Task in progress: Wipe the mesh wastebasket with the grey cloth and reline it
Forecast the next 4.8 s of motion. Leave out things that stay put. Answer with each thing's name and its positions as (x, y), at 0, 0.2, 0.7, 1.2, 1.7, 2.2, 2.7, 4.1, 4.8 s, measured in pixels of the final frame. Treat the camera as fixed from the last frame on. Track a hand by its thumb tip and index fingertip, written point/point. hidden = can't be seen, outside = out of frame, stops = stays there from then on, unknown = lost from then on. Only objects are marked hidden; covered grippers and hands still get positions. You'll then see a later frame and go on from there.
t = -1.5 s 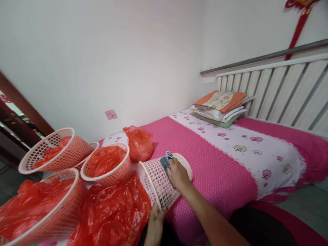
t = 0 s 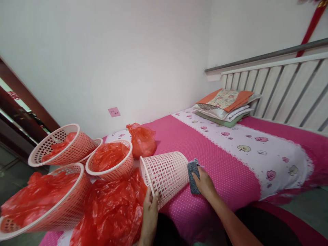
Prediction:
grey cloth: (194, 176) (191, 176) (155, 184) (152, 171) (167, 160) (183, 158) (191, 163) (159, 196) (169, 193)
left hand: (158, 190)/(156, 182) (159, 194)/(158, 185) (163, 204)/(164, 194) (163, 201)/(164, 192) (163, 200)/(166, 195) (163, 200)/(164, 195) (164, 200)/(164, 195) (165, 212)/(164, 203) (163, 200)/(161, 191)
right hand: (194, 172)/(193, 168) (191, 171)/(189, 165) (162, 199)/(153, 185) (158, 177)/(152, 174) (172, 164)/(167, 161) (189, 164)/(183, 159) (196, 171)/(191, 163) (167, 209)/(156, 203) (175, 201)/(164, 189)

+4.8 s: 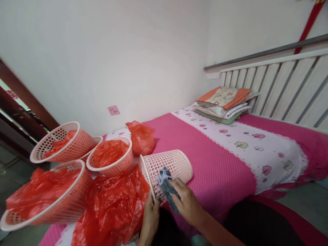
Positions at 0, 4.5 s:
grey cloth: (168, 187) (180, 155)
right hand: (174, 194)/(163, 182) (181, 150)/(179, 151)

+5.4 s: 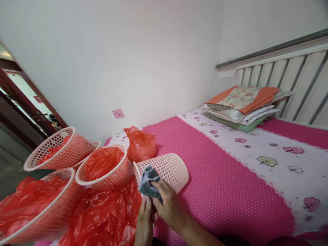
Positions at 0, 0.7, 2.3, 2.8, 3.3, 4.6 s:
pink mesh wastebasket: (163, 175) (163, 178) (161, 183) (162, 185) (162, 186) (165, 186)
grey cloth: (150, 182) (153, 179) (197, 178) (195, 162) (193, 160) (156, 187)
left hand: (148, 197)/(150, 189) (153, 205)/(155, 193) (148, 213)/(150, 206) (142, 185)/(145, 181) (142, 189)/(145, 182) (148, 197)/(152, 189)
right hand: (157, 196)/(149, 183) (157, 190)/(150, 180) (195, 169)/(193, 170) (198, 164)/(195, 159) (195, 157)/(193, 156) (163, 183)/(159, 173)

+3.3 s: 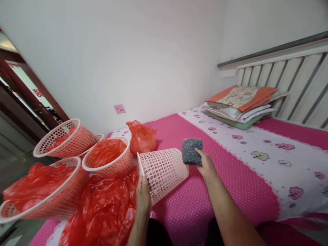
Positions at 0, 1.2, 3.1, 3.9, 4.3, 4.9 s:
grey cloth: (192, 152) (157, 174) (161, 167) (180, 156) (187, 155) (191, 170)
left hand: (145, 174)/(147, 170) (150, 181)/(153, 176) (150, 187)/(155, 181) stops
right hand: (194, 148)/(192, 148) (164, 170)/(160, 162) (159, 182)/(156, 165) (182, 167)/(178, 154) (187, 165)/(186, 154) (189, 172)/(188, 172)

